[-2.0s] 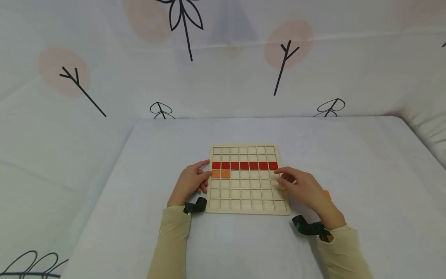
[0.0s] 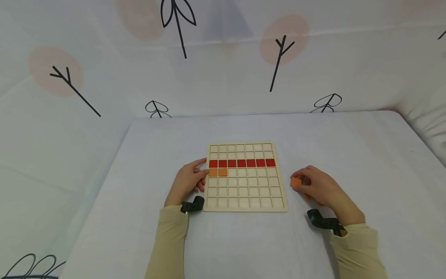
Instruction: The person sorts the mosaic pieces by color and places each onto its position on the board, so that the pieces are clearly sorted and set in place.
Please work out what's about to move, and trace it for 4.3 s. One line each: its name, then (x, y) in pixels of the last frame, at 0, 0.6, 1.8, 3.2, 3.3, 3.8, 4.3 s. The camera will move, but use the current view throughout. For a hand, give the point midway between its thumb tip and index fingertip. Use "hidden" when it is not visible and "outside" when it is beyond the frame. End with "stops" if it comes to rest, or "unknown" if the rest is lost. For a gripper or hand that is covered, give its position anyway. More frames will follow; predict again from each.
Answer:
orange square mosaic tile: (295, 182) (290, 173) (261, 177) (244, 176) (243, 176) (239, 175) (237, 174)
right hand: (300, 183) (295, 176) (267, 178) (252, 176) (251, 175) (246, 174) (245, 174)

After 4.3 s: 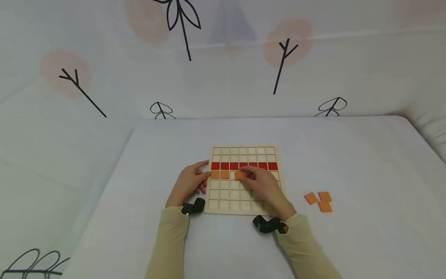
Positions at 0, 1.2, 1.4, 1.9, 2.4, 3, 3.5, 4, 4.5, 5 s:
right hand: (247, 175) (243, 175) (243, 175) (244, 176) (246, 180) (262, 175) (275, 173) (287, 175) (302, 175) (315, 178)

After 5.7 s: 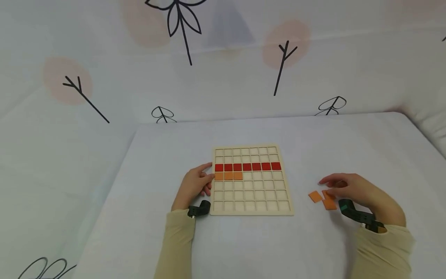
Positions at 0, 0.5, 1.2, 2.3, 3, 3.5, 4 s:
orange square mosaic tile: (328, 195) (328, 195) (330, 194) (323, 192) (316, 183) (308, 183) (299, 178)
right hand: (329, 189) (335, 195) (337, 193) (329, 193) (324, 185) (317, 183) (303, 180)

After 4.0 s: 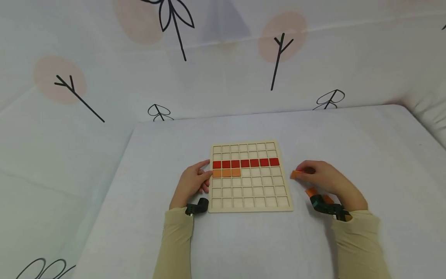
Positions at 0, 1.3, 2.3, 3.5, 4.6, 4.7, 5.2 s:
orange square mosaic tile: (297, 174) (264, 169) (250, 170) (246, 172) stops
right hand: (302, 176) (271, 167) (258, 169) (255, 172) (258, 173) (260, 173) (275, 173)

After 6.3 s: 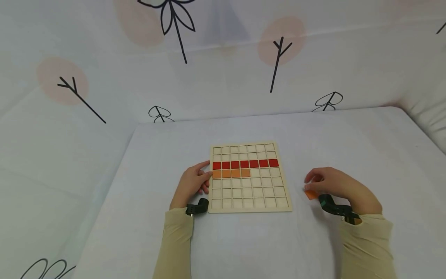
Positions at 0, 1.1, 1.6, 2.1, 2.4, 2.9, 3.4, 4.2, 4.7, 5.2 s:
orange square mosaic tile: (311, 194) (309, 189) (306, 187) (305, 181) (302, 177) (299, 175) (293, 168) (276, 166) (267, 169) (260, 170)
right hand: (312, 187) (318, 190) (312, 188) (311, 183) (309, 179) (304, 175) (299, 168) (283, 165) (275, 168) (268, 171)

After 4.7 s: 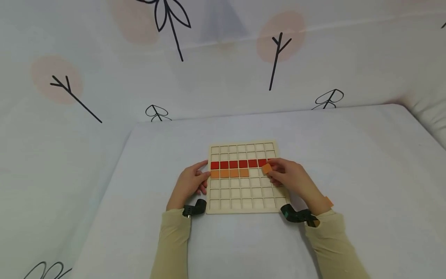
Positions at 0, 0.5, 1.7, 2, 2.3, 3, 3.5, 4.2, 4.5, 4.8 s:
orange square mosaic tile: (266, 169) (259, 171) (254, 172) stops
right hand: (274, 169) (267, 172) (264, 173) (264, 174) (264, 173) (265, 173) (275, 173) (305, 177) (322, 182) (327, 190)

